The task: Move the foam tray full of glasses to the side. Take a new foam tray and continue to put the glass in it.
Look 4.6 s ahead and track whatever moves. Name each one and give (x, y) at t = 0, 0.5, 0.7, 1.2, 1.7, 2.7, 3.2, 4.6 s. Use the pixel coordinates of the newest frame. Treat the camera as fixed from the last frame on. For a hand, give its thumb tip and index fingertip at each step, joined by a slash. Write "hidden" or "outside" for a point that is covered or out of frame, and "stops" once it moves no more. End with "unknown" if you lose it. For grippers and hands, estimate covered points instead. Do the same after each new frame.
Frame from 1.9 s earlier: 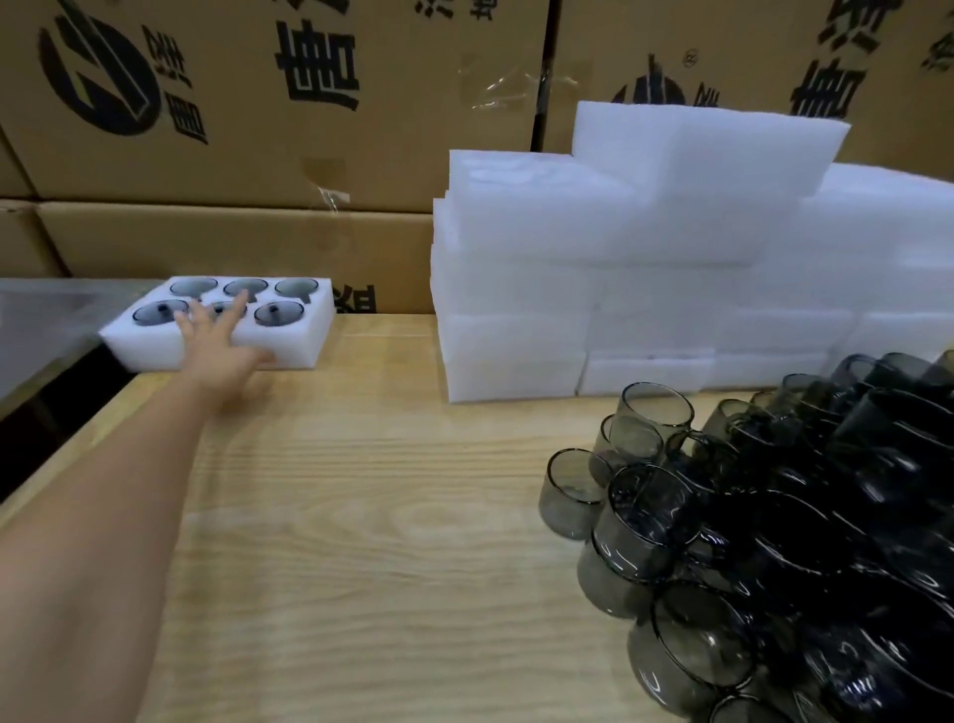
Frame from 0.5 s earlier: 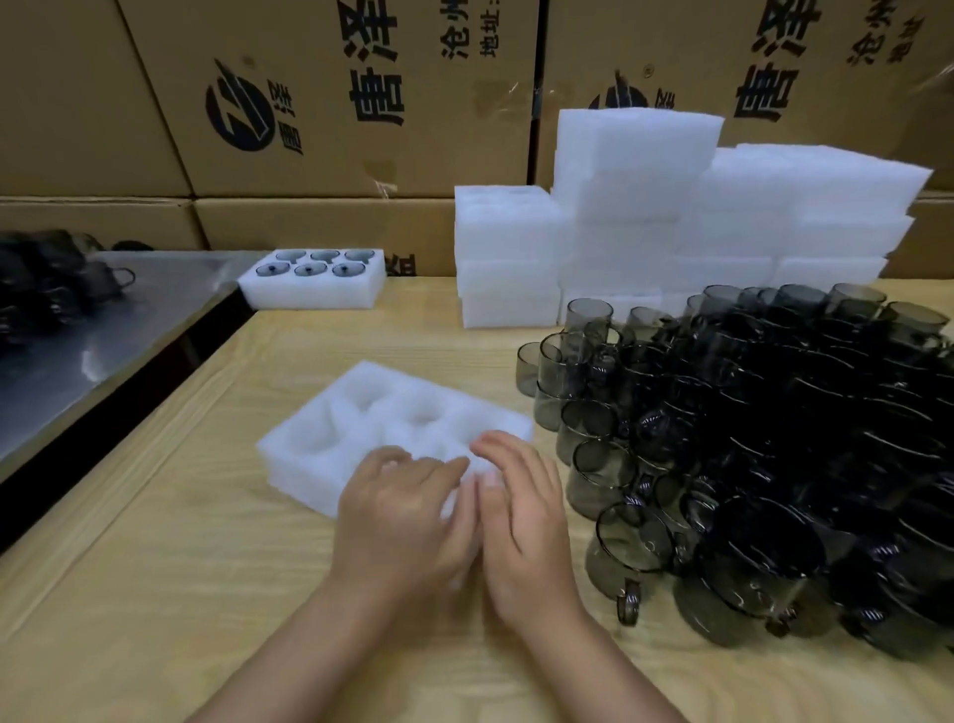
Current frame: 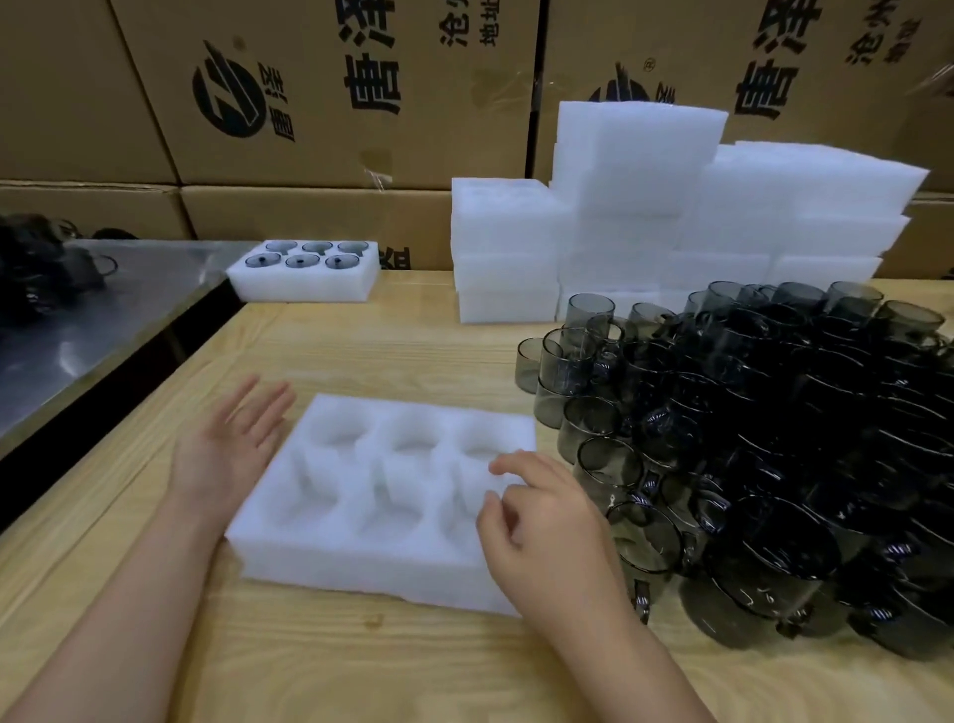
white six-slot foam tray: (391, 495) (428, 541) (442, 543) (453, 543) (454, 535) (452, 531) (440, 537) (456, 525)
smoky glass mug: (566, 358) (566, 358) (566, 358) (562, 358) (516, 430) (506, 457) hidden (506, 466)
left hand: (256, 391)/(268, 376) (347, 452)/(358, 423) (351, 446)/(363, 434) (353, 450)/(363, 435) (349, 446)/(364, 434) (348, 448)/(362, 439) (350, 444)/(366, 438) (354, 439)/(366, 434)
right hand: (488, 499)/(504, 542) (523, 473)/(571, 536) (519, 395)/(535, 440) (563, 370)/(565, 358) (497, 407)/(533, 416) (455, 470)/(474, 424) (427, 418)/(443, 386) (538, 373)/(538, 382)

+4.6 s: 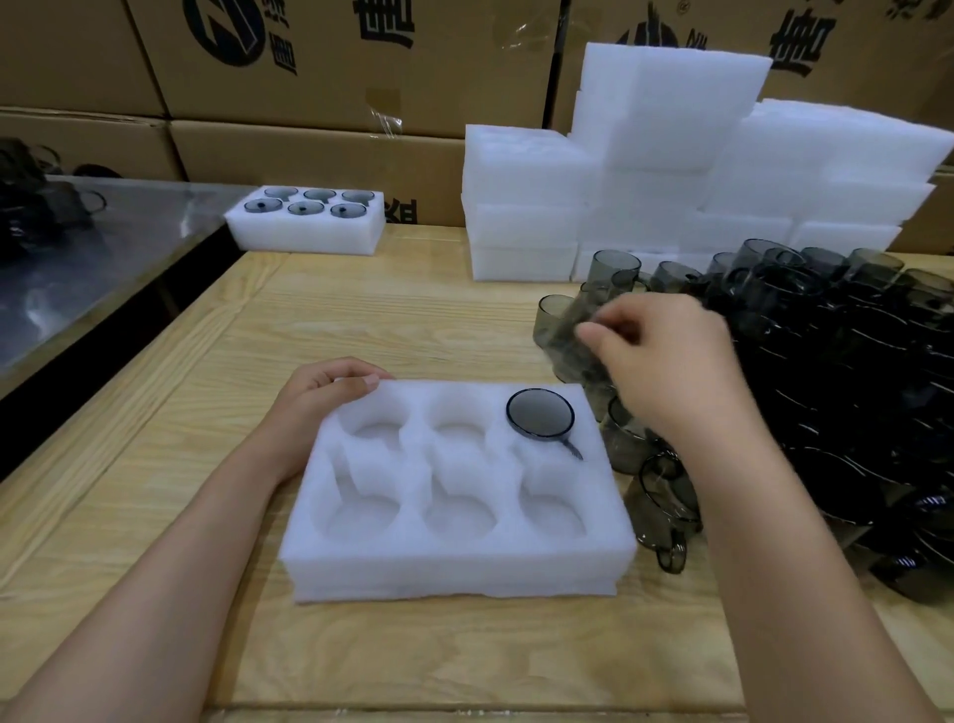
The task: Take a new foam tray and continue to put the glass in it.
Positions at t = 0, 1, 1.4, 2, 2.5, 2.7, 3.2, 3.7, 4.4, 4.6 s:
smoky glass mug: (578, 340) (459, 399) (464, 411) stops
smoky glass mug: hidden hidden hidden hidden hidden hidden (811, 511) (797, 486) (700, 414) (495, 358)
left hand: (379, 388)/(389, 384) (385, 389)/(388, 386) (383, 385)/(388, 392) (375, 373)/(394, 386) (362, 343)/(395, 380) (357, 342)/(392, 382) (361, 350)/(390, 382) (360, 351)/(391, 382) (371, 367)/(392, 383) (373, 373)/(388, 370)
right hand: (581, 320)/(578, 331) (452, 413)/(472, 430) (381, 292)/(414, 303) (358, 363)/(378, 341) (437, 359)/(457, 338) (638, 428)/(663, 442) (655, 510)/(689, 523) (735, 483)/(788, 436) (656, 386)/(673, 349) (461, 314)/(476, 295)

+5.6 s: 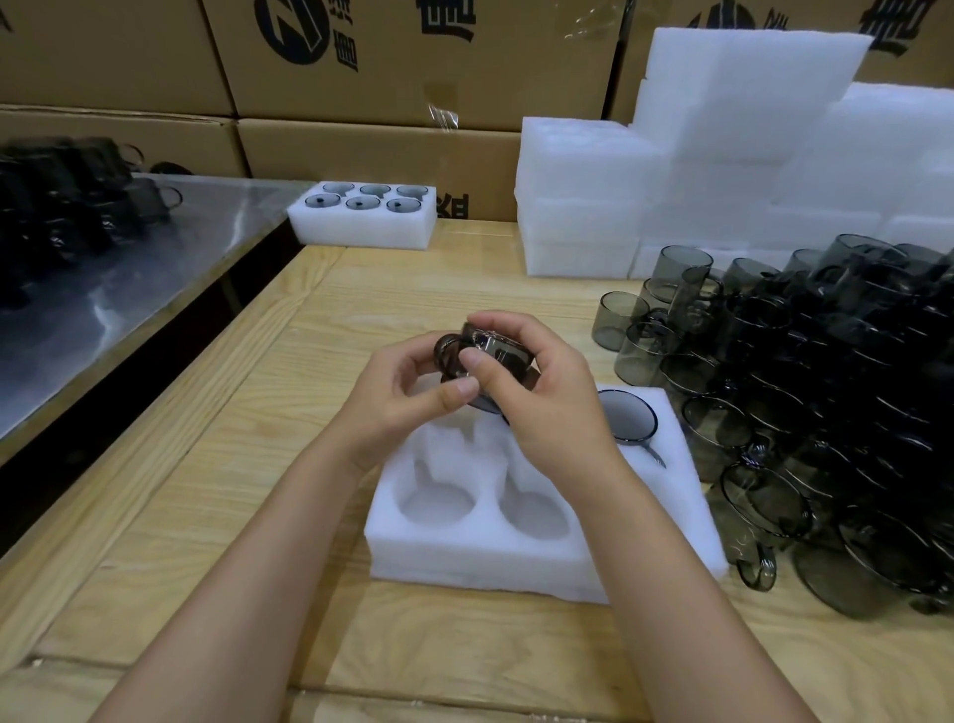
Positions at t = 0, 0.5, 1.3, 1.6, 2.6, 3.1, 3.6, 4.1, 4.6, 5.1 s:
smoky glass mug: (487, 367) (456, 350) (450, 387) (447, 397) stops
smoky glass mug: (759, 516) (759, 516) (759, 516) (759, 516) (755, 515) (754, 515) (800, 502) (684, 477) (675, 482) (656, 486)
left hand: (475, 382)/(490, 367) (494, 407)/(443, 294) (439, 359)/(471, 352) (440, 384)/(462, 368) (446, 398)/(461, 350) stops
right hand: (458, 352)/(458, 321) (472, 335)/(471, 312) (431, 398)/(456, 351) (438, 390)/(466, 351) (642, 408)/(640, 373) (768, 562)/(734, 531) (789, 509)/(809, 545) (614, 486)/(584, 397) (619, 492)/(598, 399) (599, 510)/(576, 430)

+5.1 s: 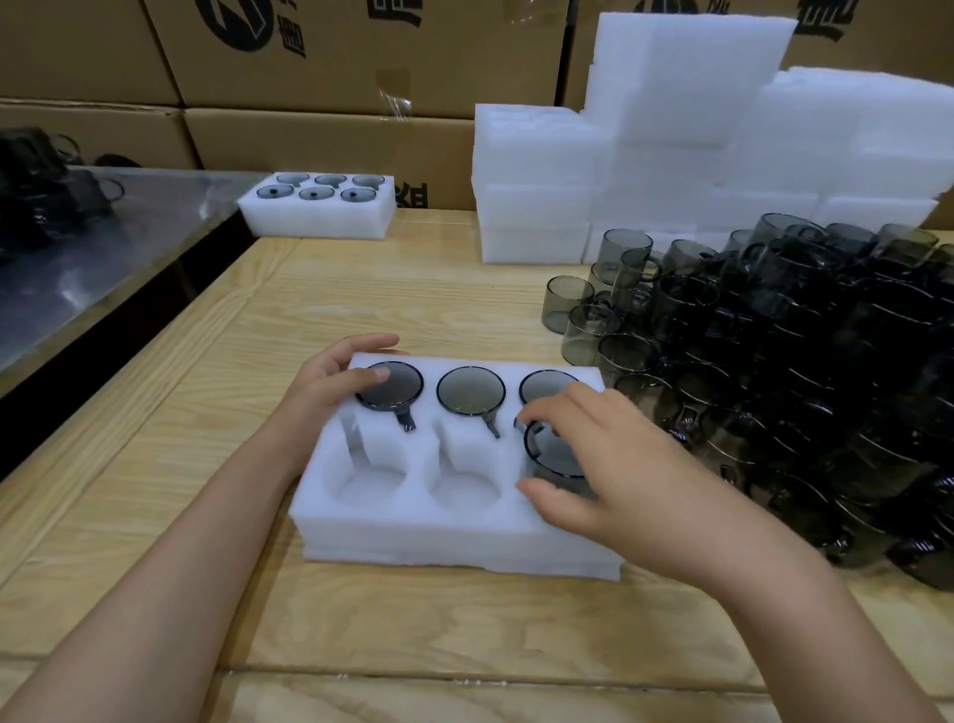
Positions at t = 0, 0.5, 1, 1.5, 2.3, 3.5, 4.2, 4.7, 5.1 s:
smoky glass mug: (560, 455) (564, 492) (563, 483) (563, 474) stops
smoky glass mug: (644, 400) (644, 400) (644, 400) (631, 408) (481, 389) (465, 451) (464, 464) (460, 476) (460, 476)
left hand: (384, 377)/(398, 341) (395, 383)/(402, 338) (392, 383)/(401, 342) (375, 386)/(397, 345) (456, 418)/(473, 374) (427, 435)/(446, 386) (434, 489)/(455, 428) (365, 360)/(399, 321) (373, 361)/(394, 349)
right hand: (513, 481)/(500, 407) (438, 402)/(456, 328) (471, 375)/(477, 345) (628, 425)/(627, 434) (490, 412)/(502, 413) (439, 470)/(435, 391) (429, 495)/(415, 414) (353, 363)/(380, 324) (348, 426)/(369, 380)

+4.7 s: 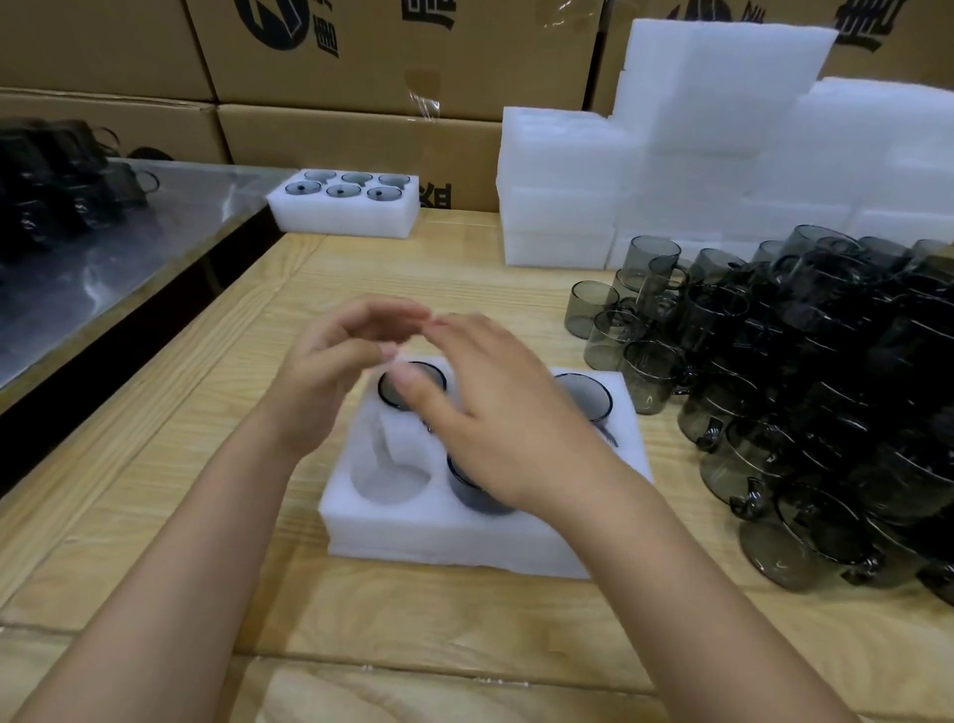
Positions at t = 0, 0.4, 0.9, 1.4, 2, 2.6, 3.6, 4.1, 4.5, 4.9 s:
smoky glass mug: (653, 376) (653, 376) (649, 375) (636, 335) (440, 338) (431, 411) (387, 454) (311, 315) (261, 225) (261, 225)
left hand: (397, 358)/(432, 321) (400, 359)/(420, 348) (400, 374)/(416, 351) (398, 373)/(419, 352) (459, 396)/(450, 302) (362, 313)/(394, 312) (401, 353)/(423, 355) unknown
right hand: (391, 360)/(413, 323) (378, 422)/(396, 378) (664, 378)/(638, 364) (665, 344)/(646, 337) (439, 376)/(457, 372) (412, 418)/(418, 350) (341, 500)/(366, 424) (259, 421)/(309, 345) (298, 386)/(332, 354) (531, 395)/(538, 351)

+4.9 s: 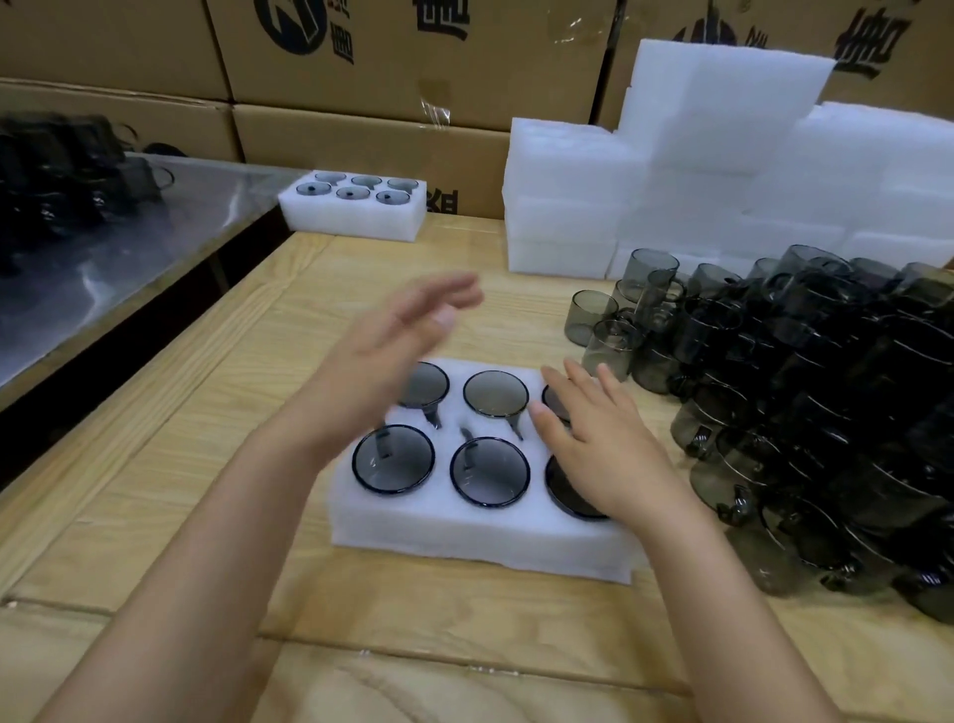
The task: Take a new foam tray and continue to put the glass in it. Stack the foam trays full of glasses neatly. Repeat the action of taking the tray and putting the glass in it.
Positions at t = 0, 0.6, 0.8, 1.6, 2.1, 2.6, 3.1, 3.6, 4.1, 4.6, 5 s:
white six-slot foam tray: (489, 459) (434, 379) (386, 313) (322, 235) stops
white six-slot foam tray: (572, 159) (572, 159) (572, 159) (572, 159) (572, 159) (564, 115) (453, 277) (489, 357) (494, 407) (507, 434) (509, 435)
left hand: (457, 311)/(487, 276) (525, 447)/(525, 356) (460, 363)/(463, 295) (366, 274)/(375, 234) (499, 230)/(511, 163) (557, 179)/(556, 154) (547, 319)/(520, 325) (428, 340)/(423, 311) (372, 328)/(393, 308) (421, 370)/(432, 333) (423, 373)/(433, 334)
right hand: (531, 398)/(539, 356) (576, 393)/(557, 371) (533, 408)/(523, 395) (517, 423)/(510, 411) (515, 428)/(511, 413) (512, 434)/(508, 421) (564, 389)/(567, 355) (543, 401)/(526, 412) (596, 405)/(610, 454) (678, 309)/(695, 294) (676, 320)/(700, 328)

